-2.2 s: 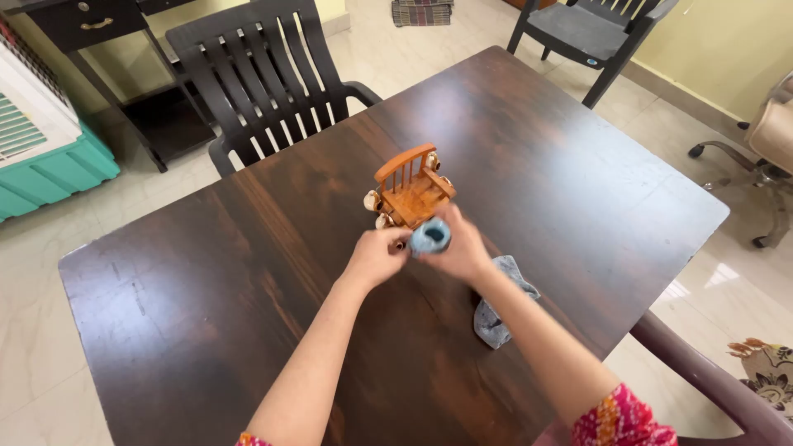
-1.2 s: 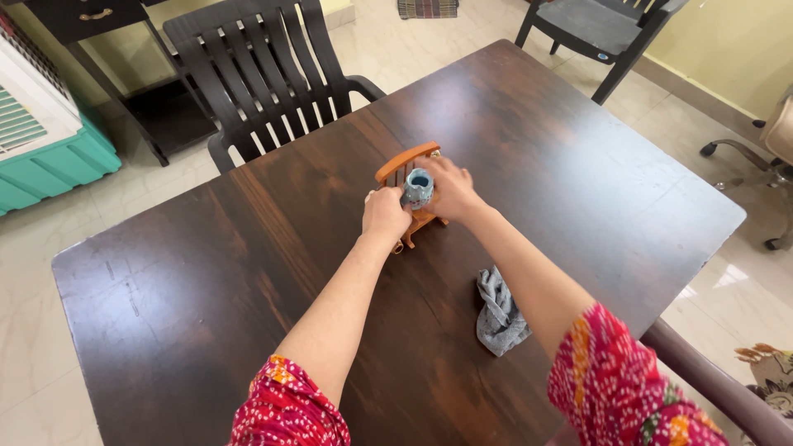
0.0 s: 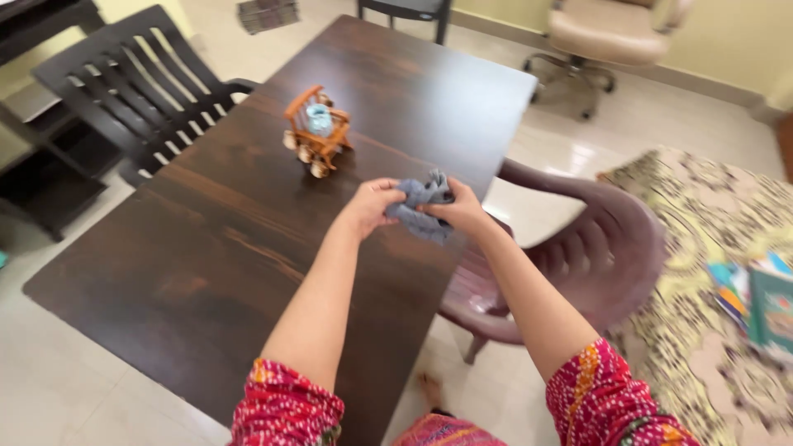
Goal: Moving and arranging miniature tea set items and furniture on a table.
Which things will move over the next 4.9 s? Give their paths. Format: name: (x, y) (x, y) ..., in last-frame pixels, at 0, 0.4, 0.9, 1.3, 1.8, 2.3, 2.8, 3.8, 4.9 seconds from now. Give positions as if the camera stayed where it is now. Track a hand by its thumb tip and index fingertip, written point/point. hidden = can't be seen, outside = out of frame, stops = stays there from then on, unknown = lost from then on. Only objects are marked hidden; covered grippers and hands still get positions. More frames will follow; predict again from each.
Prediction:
grey cloth: (421, 207) (624, 312) outside outside outside outside outside outside (623, 430)
open red-and-green miniature jug: hidden hidden hidden outside outside outside outside outside (583, 307)
red-and-green miniature pot with yellow lid: hidden hidden outside outside outside outside outside outside (547, 301)
left hand: (404, 197)/(409, 191) (592, 248)/(592, 254) outside outside outside outside outside outside (534, 314)/(535, 316)
right hand: (421, 208)/(429, 189) (613, 293)/(630, 275) outside outside outside outside outside outside (612, 324)/(606, 325)

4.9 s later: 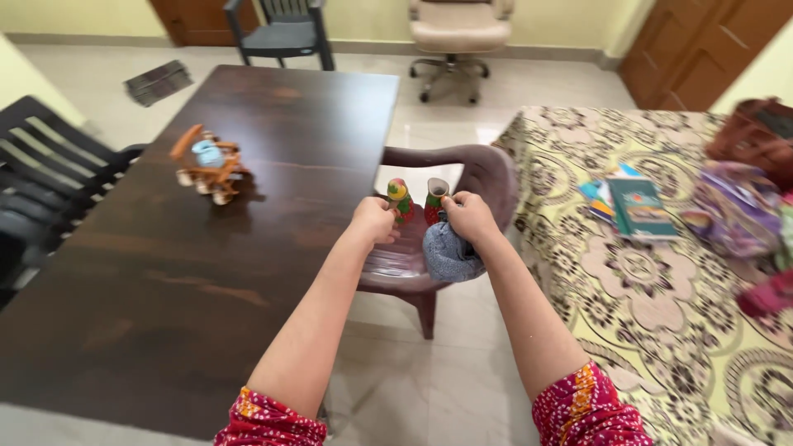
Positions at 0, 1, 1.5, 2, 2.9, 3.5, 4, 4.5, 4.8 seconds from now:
grey cloth: (450, 253) (311, 213) (311, 211) (317, 208) (290, 195) (289, 187) (292, 190) (294, 183) (310, 204)
open red-and-green miniature jug: (436, 201) (281, 193) (276, 196) (272, 195) (273, 188) (273, 188) (275, 187) (284, 191) (287, 194)
red-and-green miniature pot with yellow lid: (399, 198) (240, 222) (235, 224) (227, 220) stops
left hand: (394, 211)/(399, 214) (240, 232)/(245, 232) (232, 233)/(236, 237) (205, 220)/(194, 213) (273, 183)/(256, 171) (275, 186)/(262, 166) (270, 186)/(270, 163) (270, 191)/(274, 172) (279, 187)/(281, 175)
right hand: (445, 198)/(448, 205) (282, 182)/(290, 186) (280, 186)/(285, 187) (291, 182)/(298, 184) (281, 184)/(280, 180) (286, 181)/(282, 172) (297, 187)/(286, 176) (297, 178)/(291, 168) (313, 196)/(306, 188)

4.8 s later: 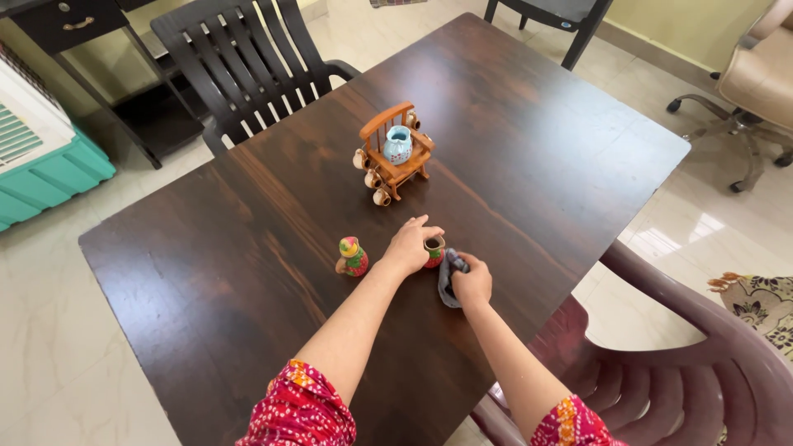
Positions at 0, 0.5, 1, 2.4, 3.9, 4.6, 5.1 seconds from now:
open red-and-green miniature jug: (432, 251) (440, 240) (439, 241) (439, 238) (439, 250) (433, 240) (346, 189)
left hand: (429, 247)/(441, 232) (449, 236)/(433, 231) (442, 245)/(440, 228) (440, 242)/(441, 219) (425, 246)/(444, 225) (424, 232)/(424, 230) (339, 184)/(337, 186)
right hand: (460, 271)/(458, 253) (454, 269)/(456, 253) (452, 269)/(454, 252) (447, 259)/(448, 246) (457, 263)/(456, 248) (459, 273)/(457, 254) (454, 274)/(454, 258)

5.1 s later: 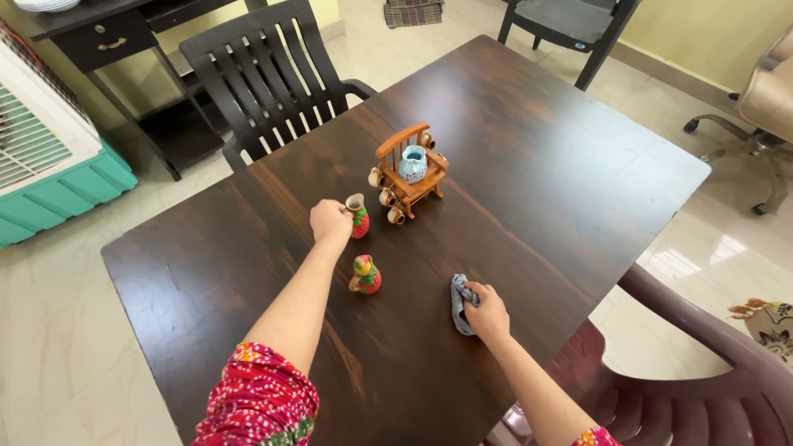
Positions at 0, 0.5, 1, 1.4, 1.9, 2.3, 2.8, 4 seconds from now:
grey cloth: (462, 304) (462, 301) (462, 300) (462, 295) (436, 278) (438, 295) (434, 296) (442, 308)
red-and-green miniature pot with yellow lid: (365, 275) (365, 275) (366, 274) (395, 273) (415, 281) (416, 279) (420, 281) (420, 292)
left hand: (350, 212)/(348, 213) (357, 217)/(351, 211) (355, 280)/(351, 272) (384, 276)/(383, 276) (413, 265)/(406, 254) (423, 263)/(416, 259) (423, 265)/(423, 259) (430, 275)/(417, 279)
right hand: (467, 301)/(466, 284) (467, 300)/(465, 283) (464, 296)/(468, 281) (453, 314)/(467, 282) (432, 292)/(440, 263) (432, 316)/(436, 284) (429, 296)/(441, 279) (438, 300)/(445, 290)

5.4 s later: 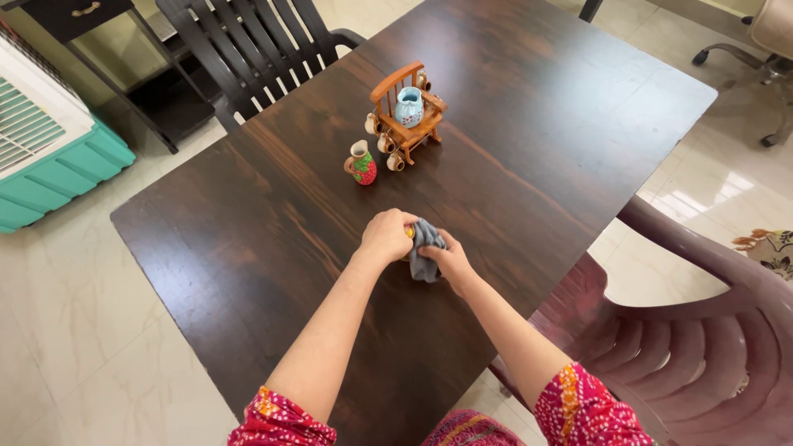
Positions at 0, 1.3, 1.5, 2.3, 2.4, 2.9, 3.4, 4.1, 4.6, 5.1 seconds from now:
grey cloth: (426, 250) (461, 240) (444, 252) stops
red-and-green miniature pot with yellow lid: (409, 237) (405, 241) (406, 240) (499, 135) (498, 125) (470, 98) (469, 92) (460, 100) stops
left hand: (405, 241)/(416, 227) (399, 253)/(400, 220) (392, 251)/(400, 227) (387, 270)/(382, 224) (385, 269)/(381, 222) (374, 255)/(381, 217) (383, 242)/(380, 229) stops
right hand: (420, 249)/(422, 232) (413, 260)/(422, 209) (401, 260)/(404, 227) (486, 150)/(509, 124) (488, 139)/(507, 114) (463, 111)/(471, 82) (465, 105)/(472, 74) (463, 111)/(487, 75) (438, 120)/(442, 109) (448, 123)/(452, 113)

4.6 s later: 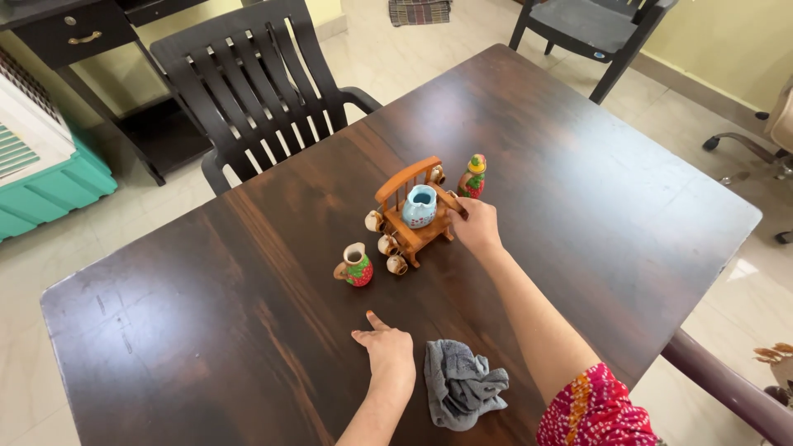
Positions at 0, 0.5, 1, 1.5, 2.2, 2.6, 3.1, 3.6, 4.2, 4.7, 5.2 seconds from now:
open red-and-green miniature jug: (356, 266) (356, 266) (348, 261) (358, 250) (361, 248) (363, 244) stops
left hand: (389, 360)/(380, 340) (386, 358)/(380, 339) (362, 283)/(320, 239) (366, 266)/(348, 247) (370, 268)/(350, 242) (372, 266)/(351, 239) (372, 266)/(351, 240) (372, 265)/(352, 238) (374, 267)/(354, 242) stops
right hand: (450, 211)/(454, 198) (461, 215)/(466, 202) (483, 237)/(491, 219) (459, 184)/(478, 155) (467, 185)/(466, 161) (471, 185)/(469, 156) (467, 189)/(486, 156) (472, 192)/(483, 162) (465, 190)/(496, 174) (468, 195)/(496, 176) (470, 195)/(485, 177)

